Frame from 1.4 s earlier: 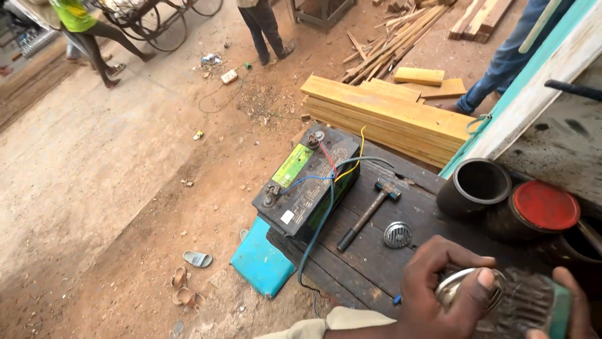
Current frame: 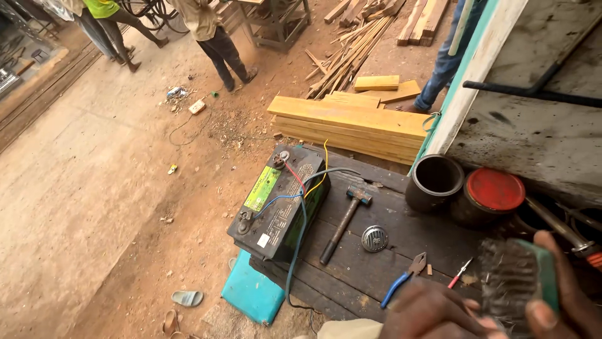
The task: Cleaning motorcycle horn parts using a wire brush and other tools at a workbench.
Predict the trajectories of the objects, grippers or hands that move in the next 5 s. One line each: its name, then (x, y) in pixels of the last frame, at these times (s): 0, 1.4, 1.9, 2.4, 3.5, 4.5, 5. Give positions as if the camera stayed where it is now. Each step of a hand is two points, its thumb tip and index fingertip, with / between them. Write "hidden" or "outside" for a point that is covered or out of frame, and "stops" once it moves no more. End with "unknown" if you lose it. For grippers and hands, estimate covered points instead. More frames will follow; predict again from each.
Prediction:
large round chrome horn with slotted grille: hidden (414, 302) (421, 303) (440, 310) (434, 288) (476, 336) (435, 272)
green wire brush: hidden (498, 311) (483, 329) (500, 332) (496, 336) (558, 319) outside
left hand: (484, 328)/(468, 334) (409, 273)/(414, 268) (407, 275)/(415, 285) (434, 286)/(434, 289) (412, 252)/(428, 254) (456, 302)/(454, 291) (394, 232)/(418, 229)

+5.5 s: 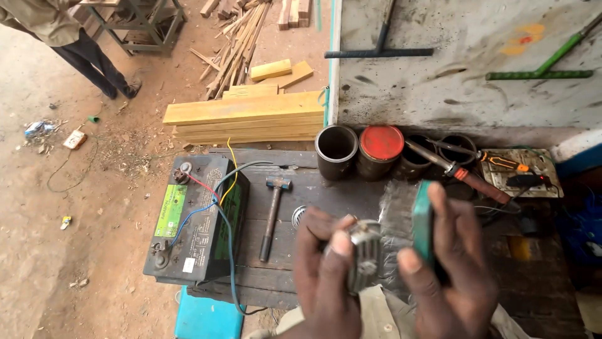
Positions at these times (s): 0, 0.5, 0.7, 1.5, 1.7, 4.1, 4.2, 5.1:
large round chrome horn with slotted grille: (362, 255) (349, 271) (348, 273) (344, 281) (359, 290) outside outside outside
green wire brush: (412, 234) (401, 265) (395, 271) (397, 280) (397, 272) hidden outside outside
left hand: (337, 242)/(347, 232) (293, 238)/(348, 246) (305, 235)/(352, 253) (300, 237)/(350, 259) (327, 254)/(357, 267) outside outside outside
right hand: (405, 264)/(435, 201) (392, 291)/(409, 238) (390, 295)/(400, 251) (380, 276)/(393, 255) (384, 274)/(399, 256) outside outside/(541, 336) outside

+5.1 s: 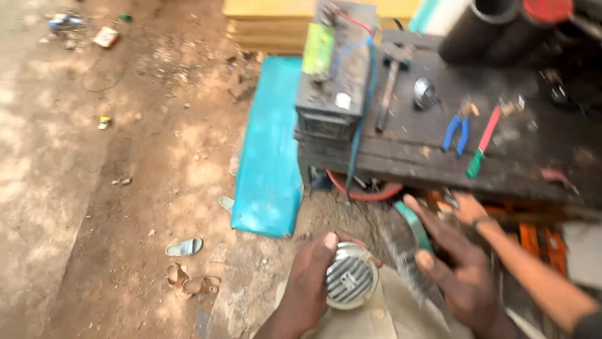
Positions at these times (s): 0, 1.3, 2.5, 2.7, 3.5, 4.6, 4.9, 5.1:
large round chrome horn with slotted grille: (350, 276) (323, 262) (342, 126) (392, 113) (386, 1) outside outside outside
green wire brush: (414, 247) (356, 235) (369, 80) (397, 80) (440, 56) (479, 41) (480, 70) (510, 11)
left hand: (329, 235)/(361, 252) (296, 213)/(310, 235) (313, 95)/(343, 119) (348, 71)/(369, 100) outside/(381, 5) outside outside outside
right hand: (423, 254)/(420, 202) (341, 260)/(348, 207) (365, 103)/(357, 60) (398, 95)/(386, 57) (449, 66)/(452, 23) (494, 36)/(489, 6) (504, 64)/(478, 40) (512, 24)/outside

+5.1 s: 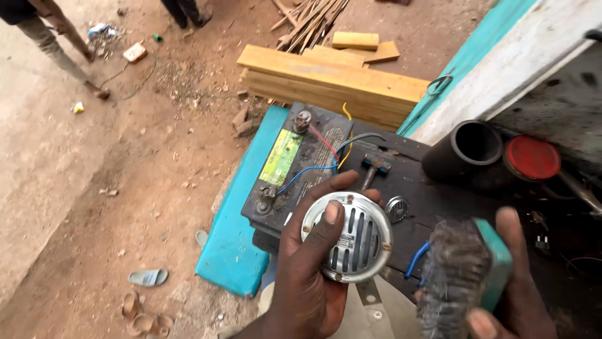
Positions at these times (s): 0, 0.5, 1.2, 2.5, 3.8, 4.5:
large round chrome horn with slotted grille: (346, 237) (370, 245) (361, 266) (351, 239) (339, 238) (349, 236)
green wire brush: (465, 280) (440, 251) (416, 271) (396, 216) (390, 239) (404, 218)
left hand: (328, 203)/(351, 180) (382, 223)/(386, 200) (404, 254)/(402, 237) (370, 218)/(372, 207) (332, 205)/(343, 195) (338, 198)/(339, 200)
right hand: (459, 305)/(497, 226) (445, 266)/(470, 193) (433, 254)/(438, 197) (397, 210)/(399, 170) (376, 251)/(391, 200) (385, 246)/(404, 197)

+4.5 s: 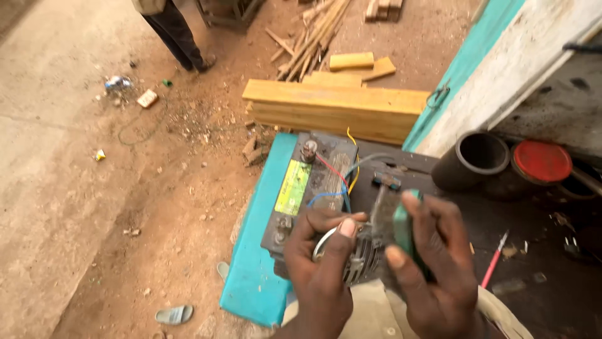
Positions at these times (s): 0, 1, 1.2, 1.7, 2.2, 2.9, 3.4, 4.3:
large round chrome horn with slotted grille: (350, 256) (349, 240) (361, 252) (361, 249) (356, 245) (347, 234) (358, 249) (409, 309)
green wire brush: (400, 234) (377, 254) (407, 233) (388, 241) (378, 238) (379, 237) (396, 224) (444, 251)
left hand: (335, 222)/(337, 224) (345, 219)/(346, 220) (357, 228)/(359, 228) (346, 226)/(348, 226) (351, 235)/(351, 236) (338, 222)/(340, 220) (347, 231)/(347, 233) (357, 274)/(409, 288)
right hand: (386, 262)/(396, 213) (384, 249)/(395, 228) (391, 251)/(408, 210) (390, 243)/(404, 218) (375, 252)/(383, 214) (383, 238)/(392, 204) (393, 231)/(400, 202) (452, 256)/(450, 230)

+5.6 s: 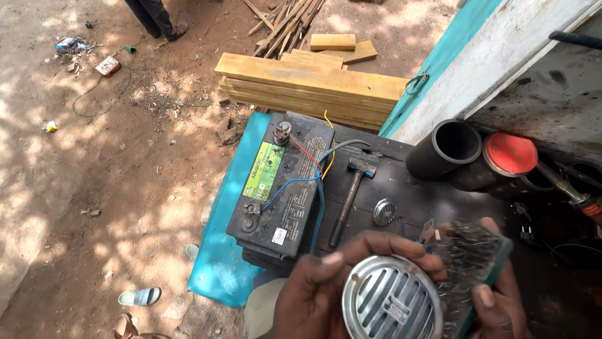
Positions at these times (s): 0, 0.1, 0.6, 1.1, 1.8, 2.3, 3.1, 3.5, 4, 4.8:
large round chrome horn with slotted grille: (392, 303) (394, 319) (399, 326) (382, 294) (368, 294) (357, 278) (347, 280) (345, 285) (347, 278) (353, 287)
green wire brush: (473, 276) (494, 278) (511, 290) (406, 266) (390, 282) (373, 242) (380, 270) (383, 286) (425, 275) (431, 301)
left hand: (333, 256)/(407, 246) (347, 277)/(412, 259) outside/(416, 262) (387, 326)/(394, 252) (347, 253)/(377, 285) (337, 252)/(364, 279) (331, 247)/(361, 279) (325, 251)/(362, 271) (324, 240)/(372, 249) (331, 245)/(388, 265)
right hand: (472, 281)/(480, 227) (496, 280)/(502, 232) (547, 302)/(544, 239) (417, 279)/(413, 225) (387, 303)/(385, 254) (375, 276)/(374, 226) (384, 281)/(380, 233) (385, 303)/(379, 254) (427, 287)/(433, 238) (436, 317)/(454, 264)

